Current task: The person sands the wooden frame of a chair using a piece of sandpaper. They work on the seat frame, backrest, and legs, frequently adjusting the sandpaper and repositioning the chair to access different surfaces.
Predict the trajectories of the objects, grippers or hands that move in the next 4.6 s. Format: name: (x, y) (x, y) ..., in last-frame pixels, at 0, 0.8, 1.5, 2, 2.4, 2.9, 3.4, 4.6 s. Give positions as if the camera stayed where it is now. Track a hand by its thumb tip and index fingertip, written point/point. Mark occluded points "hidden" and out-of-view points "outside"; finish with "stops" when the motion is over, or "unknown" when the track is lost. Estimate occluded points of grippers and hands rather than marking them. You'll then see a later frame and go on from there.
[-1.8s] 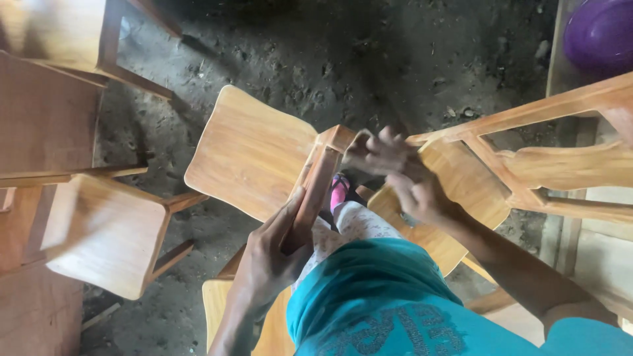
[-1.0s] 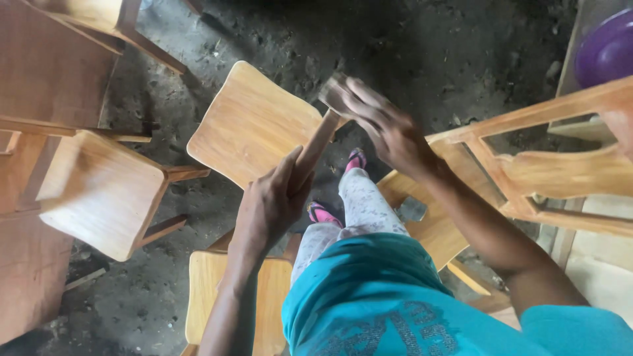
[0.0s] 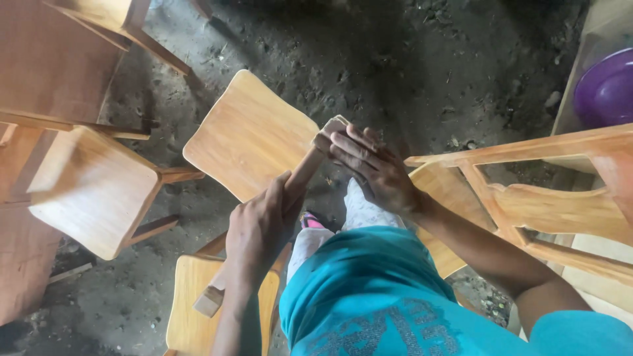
folded piece of sandpaper: (333, 132) (339, 117) (336, 79) (327, 106) (316, 99) (352, 84) (344, 95) (316, 133)
wooden chair with reddish backrest: (271, 150) (278, 157) (275, 141) (276, 124) (272, 123) (256, 126) (260, 124) (238, 147)
left hand: (299, 199)/(288, 176) (300, 195)/(287, 182) (297, 192)/(293, 166) (295, 170)/(283, 173) (300, 170)/(278, 181) (297, 173)/(266, 177) (369, 125)/(355, 156) (326, 131)/(325, 141)
right hand: (343, 169)/(324, 144) (343, 156)/(337, 123) (381, 102)/(359, 91) (367, 94)/(339, 107) (356, 84)/(332, 86) (361, 47)/(354, 92) (348, 72)/(343, 93) (306, 123)/(295, 140)

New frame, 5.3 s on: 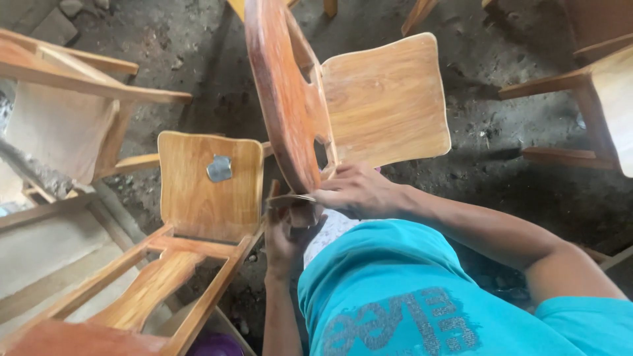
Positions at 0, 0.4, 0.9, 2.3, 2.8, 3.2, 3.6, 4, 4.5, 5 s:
folded piece of sandpaper: (292, 200) (305, 193) (299, 195) (282, 203) (316, 192) (286, 199) (292, 198) (305, 198) (289, 204) (277, 205)
wooden chair with reddish backrest: (336, 111) (332, 110) (331, 109) (321, 134) (316, 133) (317, 128) (320, 121) (317, 114) (316, 108) (320, 107)
left hand: (332, 226)/(291, 190) (325, 217)/(291, 188) (290, 204)/(285, 198) (325, 216)/(300, 195) (327, 217)/(298, 195) (325, 218)/(298, 194) (326, 220)/(299, 195) (323, 231)/(289, 190) (324, 217)/(297, 196) (326, 220)/(303, 200)
right hand: (324, 201)/(319, 200) (335, 190)/(324, 186) (317, 193)/(329, 195) (308, 204)/(308, 205) (333, 194)/(350, 197) (308, 201)/(319, 202) (314, 201)/(318, 201) (332, 198)/(314, 194) (309, 212)/(290, 206) (306, 215)/(282, 205)

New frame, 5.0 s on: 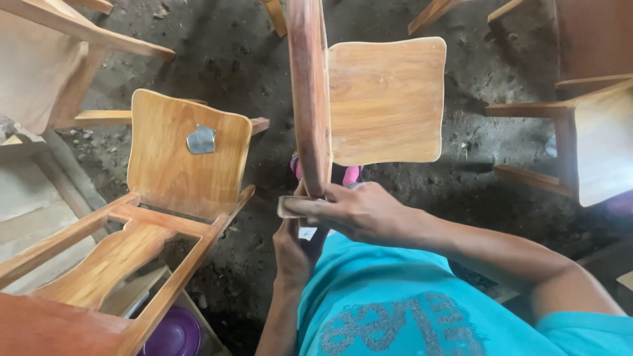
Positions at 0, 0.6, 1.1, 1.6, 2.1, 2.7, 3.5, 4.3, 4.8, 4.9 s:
folded piece of sandpaper: (292, 207) (290, 204) (312, 207) (353, 206) (293, 197) (306, 198) (309, 190) (308, 175) (311, 180) (312, 196)
left hand: (330, 223)/(311, 199) (332, 210)/(308, 188) (329, 211)/(309, 190) (331, 211)/(305, 187) (325, 210)/(310, 191) (324, 211)/(308, 188) (307, 243)/(262, 171) (277, 146)/(280, 166) (275, 158)/(278, 181) (281, 167)/(281, 189)
right hand: (322, 221)/(297, 207) (312, 221)/(290, 211) (338, 221)/(322, 214) (384, 213)/(366, 217) (324, 211)/(325, 207) (336, 208)/(330, 211) (345, 179)/(316, 181) (320, 184)/(326, 173) (323, 193)/(327, 180) (327, 200)/(330, 189)

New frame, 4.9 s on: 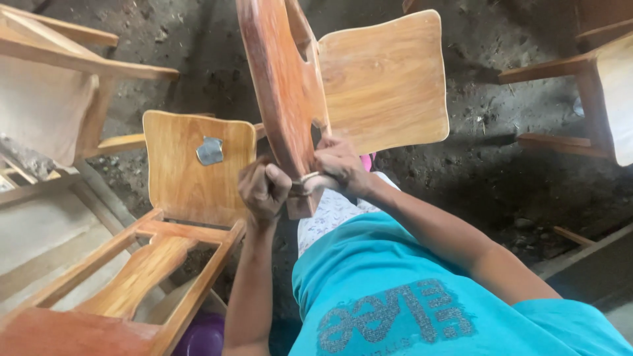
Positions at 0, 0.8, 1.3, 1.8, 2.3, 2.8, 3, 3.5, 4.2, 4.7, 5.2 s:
folded piece of sandpaper: (302, 184) (296, 184) (294, 176) (293, 182) (288, 170) (293, 175) (301, 185) (293, 183) (282, 191) (288, 194) (301, 195)
wooden chair with reddish backrest: (332, 91) (332, 91) (332, 91) (332, 91) (332, 91) (332, 91) (332, 91) (332, 91) (334, 92) (327, 95) (331, 104)
left hand: (268, 158)/(272, 180) (261, 156)/(271, 175) (307, 188)/(279, 168) (268, 158)/(268, 184) (251, 148)/(264, 173) (261, 151)/(262, 181) (268, 158)/(268, 185) (263, 151)/(258, 168) (320, 195)/(299, 181) (319, 196)/(287, 183) (317, 197)/(273, 167)
right hand: (314, 185)/(321, 175) (312, 184)/(324, 172) (317, 160)/(316, 157) (306, 173)/(324, 169) (307, 169)/(322, 163) (308, 170)/(319, 166) (307, 175)/(320, 177) (312, 178)/(319, 180) (306, 194)/(292, 190) (309, 200)/(308, 200) (343, 200)/(331, 195)

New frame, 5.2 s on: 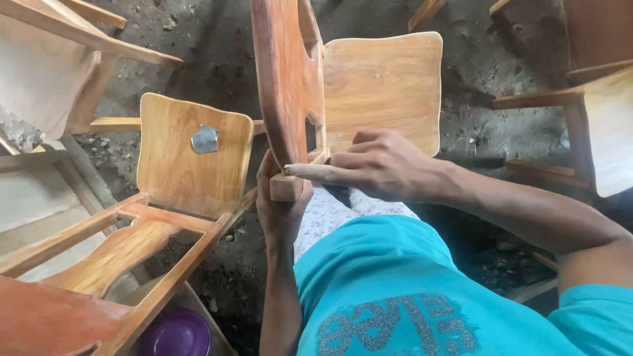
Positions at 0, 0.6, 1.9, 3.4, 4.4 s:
folded piece of sandpaper: (294, 171) (275, 169) (282, 167) (275, 150) (279, 53)
wooden chair with reddish backrest: (331, 99) (330, 100) (329, 107) (336, 111) (353, 102)
left hand: (308, 184)/(269, 148) (305, 180)/(253, 151) (304, 180)/(286, 158) (308, 180)/(281, 159) (308, 179)/(287, 164)
right hand: (336, 179)/(324, 176) (308, 179)/(301, 178) (317, 169)/(319, 175) (291, 174)/(280, 171) (300, 96)/(284, 71)

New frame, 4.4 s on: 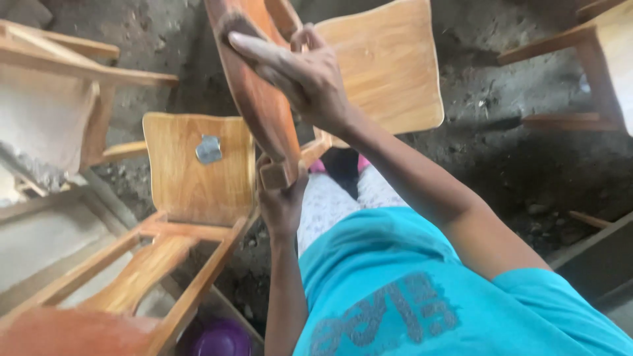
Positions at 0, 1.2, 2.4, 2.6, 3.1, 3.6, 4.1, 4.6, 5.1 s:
folded piece of sandpaper: (237, 32) (243, 128) (245, 157) (247, 152) (261, 142) (255, 122) (252, 118) (253, 135) (250, 111)
wooden chair with reddish backrest: (331, 74) (307, 77) (280, 86) stops
left hand: (301, 163)/(278, 151) (297, 170)/(249, 142) (275, 192)/(243, 142) (232, 139)/(248, 127) (211, 102)/(253, 130) (200, 85)/(241, 110) (196, 82)/(238, 106) (202, 90)/(243, 117) (191, 74)/(230, 96)
right hand: (269, 74)/(246, 51) (268, 142)/(267, 145) (281, 158)/(280, 167) (274, 161)/(267, 154) (268, 151)/(293, 151) (267, 138)/(297, 141) (263, 131)/(294, 134) (254, 142)/(286, 139) (252, 119)/(289, 120)

